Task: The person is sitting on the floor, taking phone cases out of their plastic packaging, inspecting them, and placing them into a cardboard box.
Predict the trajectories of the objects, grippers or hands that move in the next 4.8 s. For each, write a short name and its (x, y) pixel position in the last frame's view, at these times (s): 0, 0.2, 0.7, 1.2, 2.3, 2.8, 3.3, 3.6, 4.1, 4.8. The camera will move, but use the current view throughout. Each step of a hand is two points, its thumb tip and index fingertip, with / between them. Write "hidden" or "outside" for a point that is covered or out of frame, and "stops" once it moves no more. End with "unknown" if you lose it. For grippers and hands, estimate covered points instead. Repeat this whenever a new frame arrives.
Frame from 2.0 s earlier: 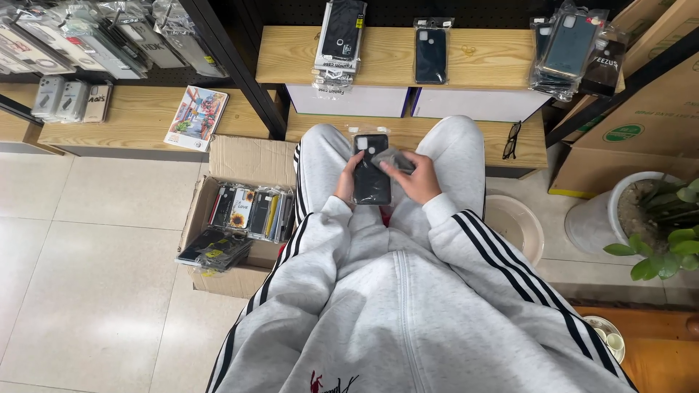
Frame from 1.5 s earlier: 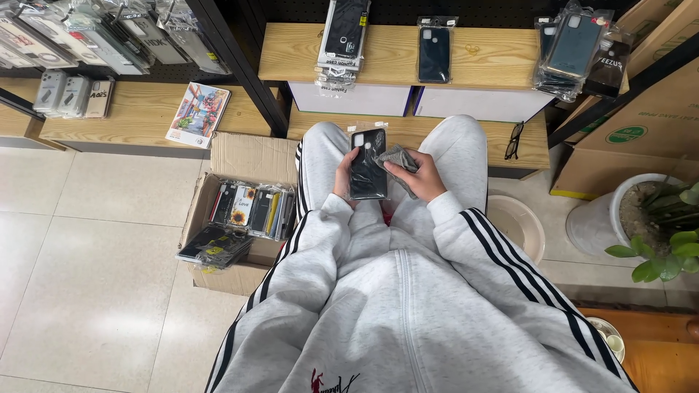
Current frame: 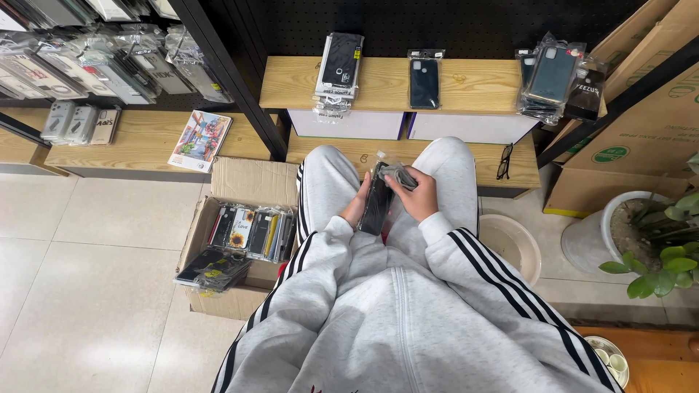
dark phone case in clear plastic sleeve: (377, 201) (375, 202) (378, 201) (381, 197) (382, 198) (388, 201) (379, 190) (373, 186) (372, 186) (387, 193)
gray cleaning cloth: (401, 176) (400, 176) (398, 175) (386, 185) (396, 176) (408, 172) (400, 175) (400, 176) (402, 173) (408, 171)
left hand: (380, 171)/(386, 175) (375, 171)/(378, 168) (379, 171)/(383, 170) (354, 165)/(380, 176) (363, 166)/(395, 170) (403, 186)/(413, 181) (371, 183)/(373, 183) (368, 178)/(369, 177) (367, 180)/(371, 180) (392, 195)/(396, 188)
right hand: (384, 175)/(394, 182) (382, 177)/(395, 184) (384, 170)/(394, 181) (377, 186)/(377, 176) (377, 178)/(390, 184) (393, 169)/(400, 171) (382, 173)/(390, 177) (385, 179)/(394, 181) (388, 175)/(395, 176) (394, 166)/(402, 174)

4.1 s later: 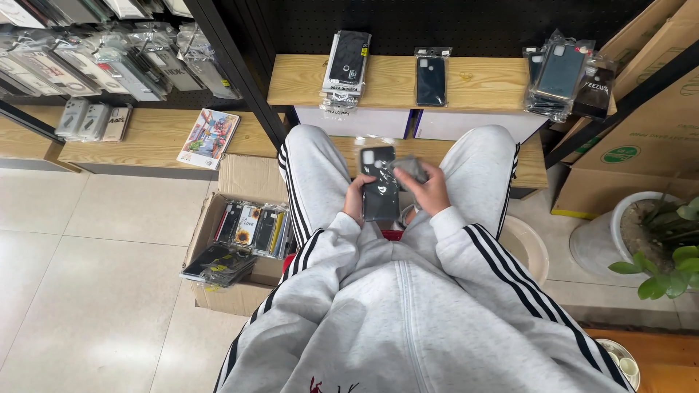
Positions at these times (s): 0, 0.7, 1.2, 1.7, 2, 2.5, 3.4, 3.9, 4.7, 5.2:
dark phone case in clear plastic sleeve: (379, 183) (394, 190) (392, 189) (385, 189) (374, 182) (383, 187) (381, 187) (385, 188) (384, 189) (375, 178)
gray cleaning cloth: (410, 170) (415, 167) (421, 163) (416, 166) (402, 173) (404, 174) (401, 175) (409, 168) (398, 178) (386, 197)
left hand: (374, 178)/(378, 178) (398, 192)/(403, 185) (394, 188)/(399, 177) (382, 182)/(382, 180) (369, 165)/(376, 169) (368, 158)/(383, 157) (367, 160)/(384, 161) (370, 171)/(392, 174) (383, 169)/(395, 175) (363, 159)/(379, 161)
right hand: (395, 172)/(402, 173) (402, 162)/(409, 171) (409, 160)/(413, 164) (402, 162)/(406, 166) (385, 175)/(392, 176) (387, 174)/(395, 175) (387, 179)/(393, 179) (395, 168)/(401, 171) (376, 185)/(388, 183) (367, 207)/(373, 203)

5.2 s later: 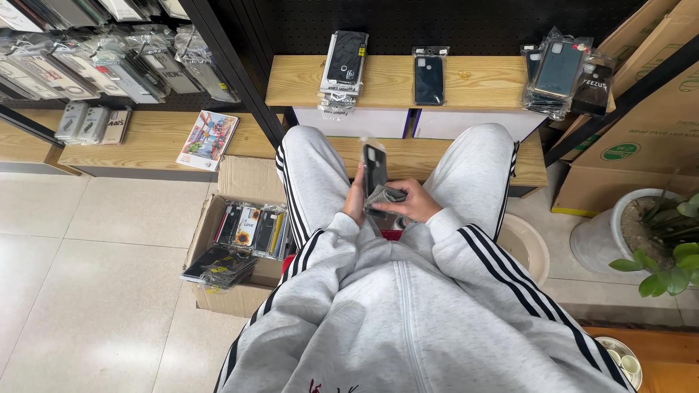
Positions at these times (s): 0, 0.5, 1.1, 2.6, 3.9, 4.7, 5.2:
dark phone case in clear plastic sleeve: (375, 178) (382, 183) (378, 181) (388, 184) (376, 175) (387, 183) (390, 188)
gray cleaning cloth: (386, 196) (405, 170) (412, 165) (405, 171) (408, 168) (414, 165) (414, 166)
left hand: (362, 159)/(378, 160) (380, 166)/(393, 166) (369, 166)/(381, 166) (376, 172)/(382, 170) (360, 161)/(374, 165) (376, 164)/(400, 174) (384, 170)/(401, 184)
right hand: (367, 207)/(373, 202) (389, 172)/(396, 180) (396, 164)/(401, 162) (390, 173)/(398, 175) (391, 170)/(396, 169) (401, 164)/(406, 166) (398, 164)/(404, 167)

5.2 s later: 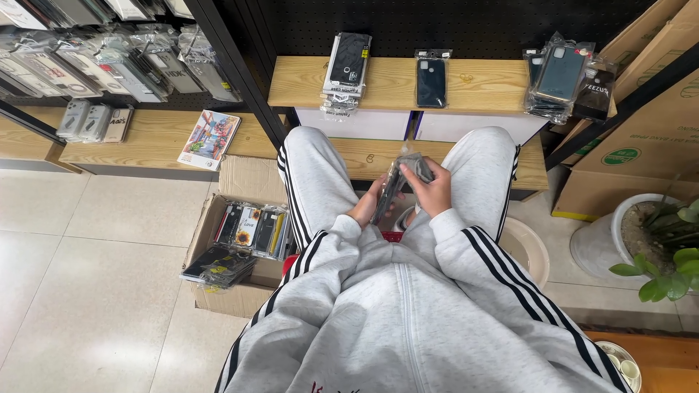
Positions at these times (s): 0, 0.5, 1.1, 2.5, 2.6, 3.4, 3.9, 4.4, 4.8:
dark phone case in clear plastic sleeve: (391, 190) (388, 189) (376, 178) (395, 191) (394, 191) (382, 181) (378, 176) (385, 183) (383, 183)
gray cleaning cloth: (416, 168) (413, 168) (394, 187) (421, 166) (424, 164) (417, 167) (409, 171) stops
left hand: (386, 172)/(402, 186) (387, 177)/(398, 178) (372, 164)/(372, 150) (397, 177)/(407, 186) (398, 179)/(404, 189) (370, 167)/(380, 167) (362, 161)/(378, 163) (369, 161)/(398, 172) (368, 162)/(396, 176)
right hand: (400, 166)/(406, 170) (397, 167)/(402, 171) (377, 194)/(390, 195) (406, 163)/(412, 167) (411, 161)/(415, 165) (403, 164)/(408, 166) (393, 171)/(398, 172) stops

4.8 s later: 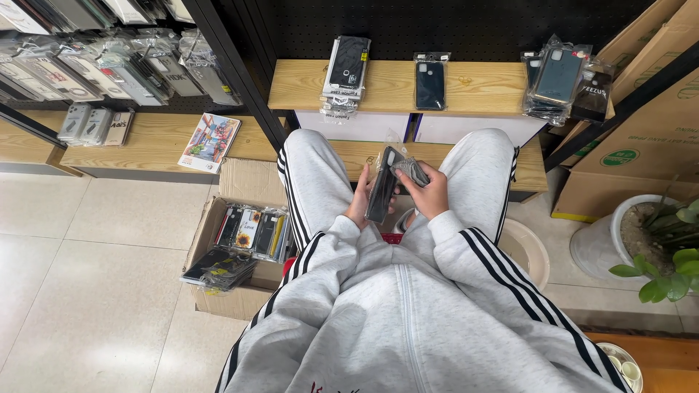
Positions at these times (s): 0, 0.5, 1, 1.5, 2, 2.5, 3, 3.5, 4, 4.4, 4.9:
dark phone case in clear plastic sleeve: (383, 184) (385, 186) (384, 185) (383, 182) (379, 167) (388, 168) (400, 179) (402, 185) (401, 187) (388, 172) (377, 165)
gray cleaning cloth: (412, 171) (411, 172) (407, 176) (404, 179) (422, 169) (421, 169) (438, 164) (428, 166) (421, 168) (392, 193) (401, 180)
left hand: (367, 164)/(396, 178) (385, 175)/(394, 179) (382, 176)/(389, 168) (380, 171)/(384, 158) (381, 166)/(374, 155) (382, 170)/(375, 156) (391, 175)/(391, 164) (379, 167)/(401, 168) (375, 166)/(403, 169) (354, 159)/(382, 157) (363, 160)/(373, 162)
right hand: (396, 171)/(401, 174) (394, 170)/(400, 173) (386, 175)/(396, 180) (383, 178)/(399, 189) (403, 162)/(412, 170) (403, 164)/(410, 168) (426, 156)/(430, 160) (415, 156)/(421, 163) (405, 163)/(411, 161) (379, 199)/(380, 189) (394, 185)/(393, 177)

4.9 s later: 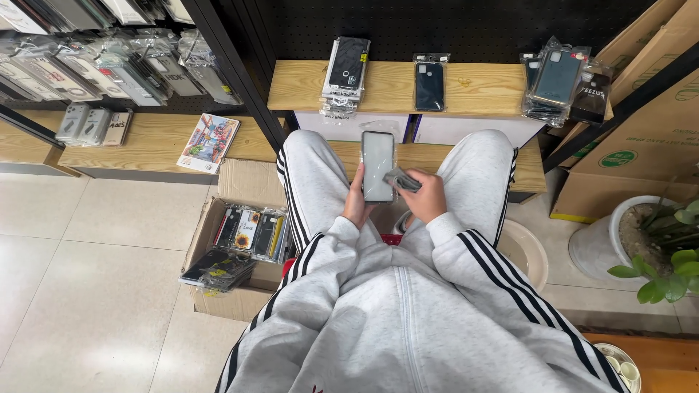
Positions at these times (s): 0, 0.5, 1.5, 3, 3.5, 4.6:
dark phone case in clear plastic sleeve: (378, 166) (376, 166) (395, 178) (381, 169) (381, 168) (402, 188)
gray cleaning cloth: (402, 181) (400, 184) (410, 177) (391, 195) (403, 180) (420, 169)
left hand: (364, 162)/(373, 163) (364, 163)/(368, 159) (384, 170)/(388, 164) (353, 163)/(374, 156) (366, 161)/(371, 158) (381, 171)/(403, 170)
right hand: (394, 186)/(394, 179) (389, 185)/(391, 181) (396, 178)/(399, 169) (380, 202)/(380, 194) (394, 184)/(398, 181) (407, 166)/(413, 165)

